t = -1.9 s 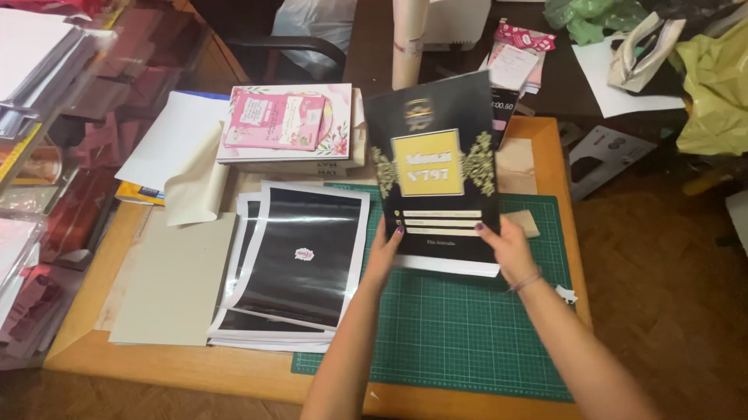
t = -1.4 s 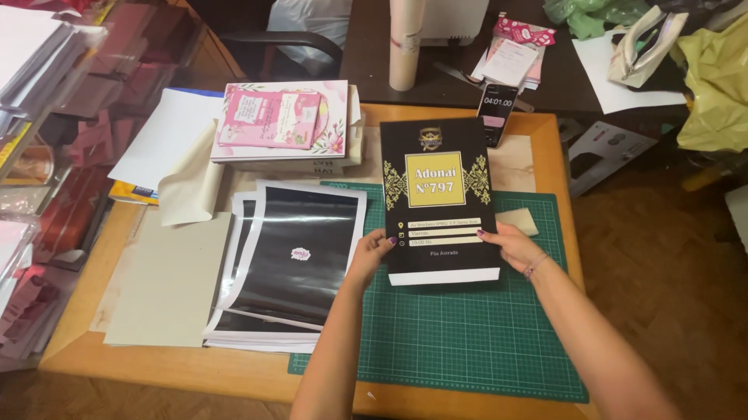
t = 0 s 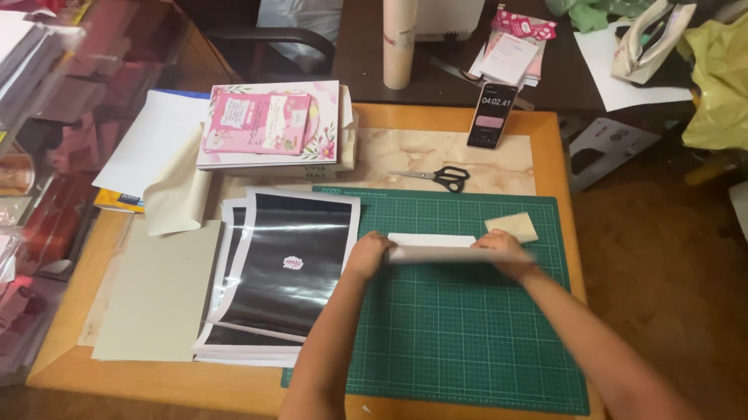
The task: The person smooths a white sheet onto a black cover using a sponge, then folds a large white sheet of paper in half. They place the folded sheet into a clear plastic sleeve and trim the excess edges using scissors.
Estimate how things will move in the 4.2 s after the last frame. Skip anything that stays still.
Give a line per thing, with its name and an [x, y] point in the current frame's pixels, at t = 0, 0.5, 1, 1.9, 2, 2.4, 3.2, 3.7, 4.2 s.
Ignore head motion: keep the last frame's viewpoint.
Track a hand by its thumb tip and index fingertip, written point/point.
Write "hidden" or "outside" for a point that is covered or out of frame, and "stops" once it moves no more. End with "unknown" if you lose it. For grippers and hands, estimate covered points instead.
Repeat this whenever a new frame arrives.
black and gold Adonai cover board: [453, 251] [452, 205] [444, 307] [440, 311] [440, 312] [435, 322] stops
small beige sponge pad: [512, 228] [512, 228] [512, 228] [485, 219] [464, 224] [445, 239] [439, 244] [427, 242] [396, 240]
left hand: [391, 248]/[395, 250] [395, 240]/[386, 239] [385, 262]/[397, 253] [437, 277]/[441, 241] [439, 277]/[443, 244] [461, 319]/[457, 284] stops
right hand: [478, 246]/[470, 251] [471, 241]/[480, 231] [477, 262]/[468, 253] [483, 218]/[481, 207] [458, 221]/[458, 212] [444, 240]/[442, 232] [444, 248]/[443, 243] [429, 244]/[431, 240] [399, 243]/[397, 238]

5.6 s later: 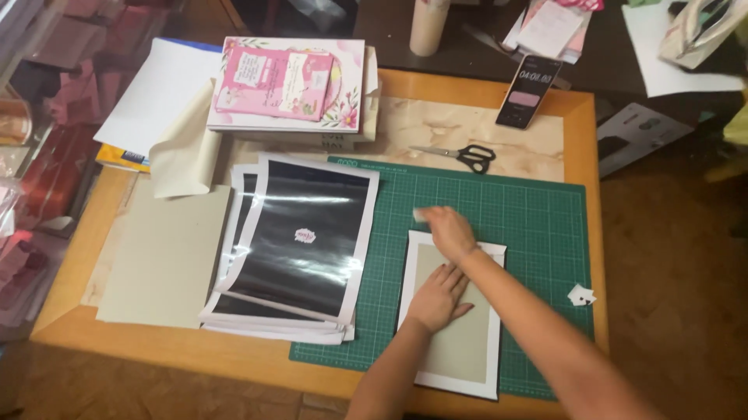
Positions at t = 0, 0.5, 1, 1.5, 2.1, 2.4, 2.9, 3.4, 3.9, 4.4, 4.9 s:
small beige sponge pad: [422, 215] [414, 229] [414, 232] [432, 215] [466, 257] [494, 222] [470, 217] [483, 245] [494, 237] [417, 254] [416, 255]
left hand: [471, 307]/[469, 275] [473, 306]/[469, 280] [470, 305]/[468, 275] [469, 307]/[469, 274] [472, 301]/[467, 270] [473, 302]/[469, 269] [472, 301]/[469, 269] [470, 300]/[467, 270] [479, 311]/[479, 282] [477, 323]/[475, 302] [477, 325]/[477, 303]
right hand: [430, 221]/[418, 216] [427, 232]/[415, 231] [424, 233]/[413, 234] [440, 218]/[431, 214] [480, 266]/[460, 251] [503, 232]/[500, 224] [479, 222]/[472, 214] [477, 246]/[477, 247] [509, 239]/[492, 238] [421, 264]/[403, 268] [415, 258]/[416, 262]

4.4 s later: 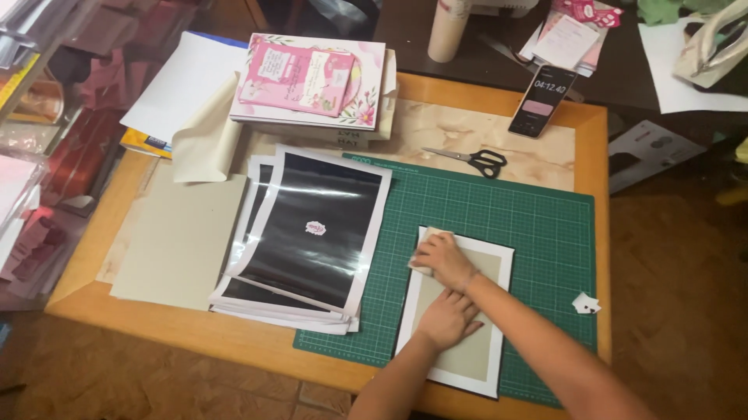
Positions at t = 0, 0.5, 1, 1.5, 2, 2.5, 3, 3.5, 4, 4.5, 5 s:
black and gold Adonai cover board: [456, 310] [456, 310] [456, 310] [456, 310] [454, 308] [455, 309] [458, 303] [469, 247] [511, 232] [469, 226] [469, 242]
small beige sponge pad: [425, 252] [424, 253] [440, 234] [456, 215] [471, 196] stops
left hand: [482, 324]/[481, 303] [481, 326]/[482, 305] [481, 326]/[485, 303] [484, 324]/[488, 300] [426, 262]/[430, 242] [426, 270]/[421, 244] [434, 270]/[425, 244] [424, 248]/[425, 247] [420, 217]/[437, 221] [417, 225]/[376, 188] [421, 227]/[419, 226]
right hand: [429, 263]/[411, 266] [423, 257]/[423, 261] [420, 265]/[422, 260] [425, 268]/[423, 260] [457, 218]/[461, 190] [509, 255]/[520, 239] [503, 239]/[510, 226] [534, 188]/[547, 174] [557, 204]/[538, 170] [518, 244]/[518, 216] [530, 248]/[531, 229]

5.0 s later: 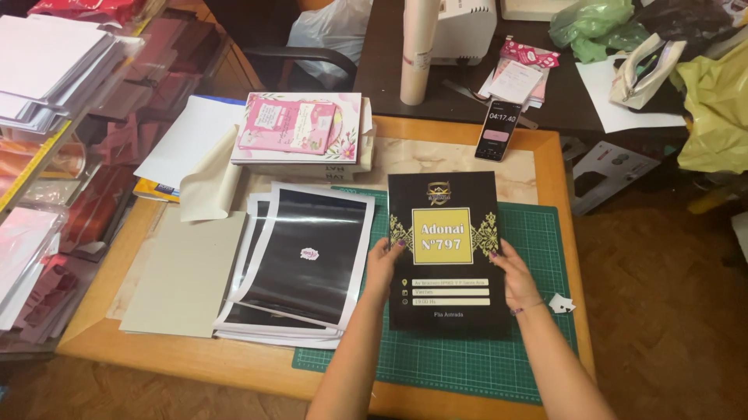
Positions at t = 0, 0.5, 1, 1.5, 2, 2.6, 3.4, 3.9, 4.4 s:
black and gold Adonai cover board: [446, 252] [440, 267] [452, 276] [452, 274] [444, 274] [441, 282] [432, 276] [433, 285] [432, 292]
left hand: [403, 242]/[401, 241] [388, 220]/[387, 226] [398, 227]/[408, 234] [422, 260]/[412, 254] [407, 262]/[403, 260] [404, 269]/[401, 267] [393, 265]/[390, 263] [395, 270]/[392, 269] [402, 272]/[399, 269]
right hand: [504, 256]/[503, 239] [488, 274]/[489, 254] [496, 285]/[499, 271] [503, 279]/[504, 269] [485, 270]/[491, 263] [482, 215]/[489, 222] [491, 244]/[494, 227] [481, 229]/[485, 216] [486, 225]/[486, 222]

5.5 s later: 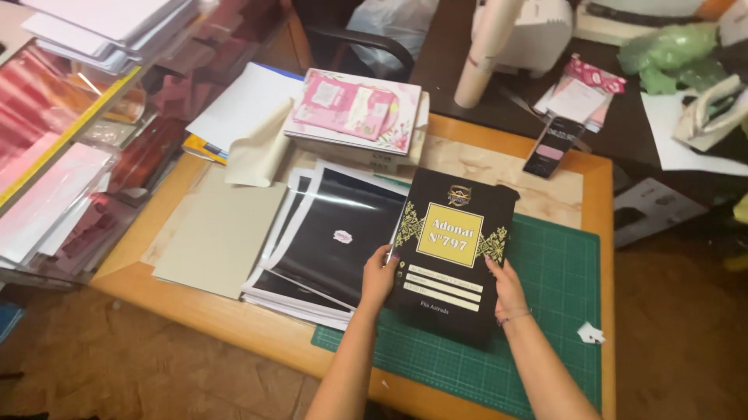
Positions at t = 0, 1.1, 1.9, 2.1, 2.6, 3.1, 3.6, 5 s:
black and gold Adonai cover board: [449, 254] [228, 207] [310, 182] [345, 153] [363, 127] stops
glossy black sheet with small logo and white back: [342, 237] [342, 237] [342, 237] [342, 237] [342, 237] [341, 242] [462, 266] [415, 267]
left hand: [397, 257]/[396, 246] [158, 208]/[166, 216] [256, 190]/[263, 188] [274, 191]/[289, 195] [324, 270]/[334, 260] [322, 290]/[345, 285] [396, 285]/[408, 277] [336, 259]/[338, 269]
right hand: [490, 257]/[490, 252] [265, 240]/[272, 228] [341, 236]/[352, 221] [380, 203]/[392, 191] [397, 170]/[406, 156] [424, 258]/[420, 253] [467, 284]/[475, 274] [364, 309]/[370, 280]

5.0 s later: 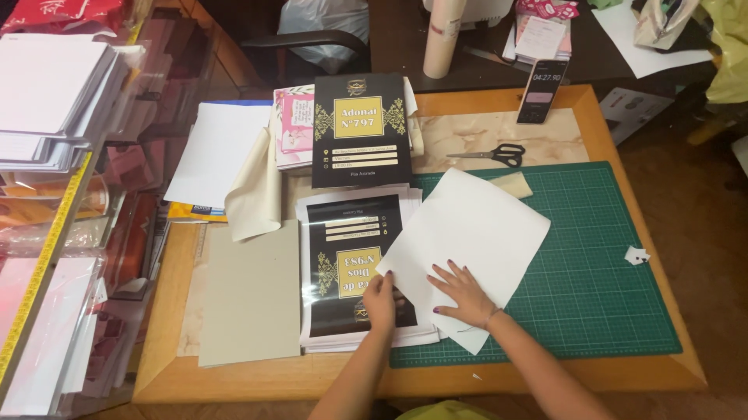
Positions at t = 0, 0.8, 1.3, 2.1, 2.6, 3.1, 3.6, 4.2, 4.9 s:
glossy black sheet with small logo and white back: [464, 251] [488, 262] [514, 270] [512, 267] [514, 264] [510, 258] [510, 258] [510, 256] [516, 248]
left hand: [391, 273]/[395, 281] [470, 308]/[467, 304] [461, 317]/[453, 322] [482, 329]/[473, 287] [485, 328]/[476, 285] [486, 319]/[478, 279] [460, 278]/[443, 260] [466, 292]/[465, 305] [495, 254]/[503, 251]
right hand: [434, 310]/[426, 279] [450, 284]/[446, 287] [474, 272]/[478, 280] [558, 271]/[574, 255] [547, 263]/[560, 249] [507, 280]/[518, 254] [509, 280]/[519, 253] [505, 280]/[514, 255] [502, 250]/[493, 262]

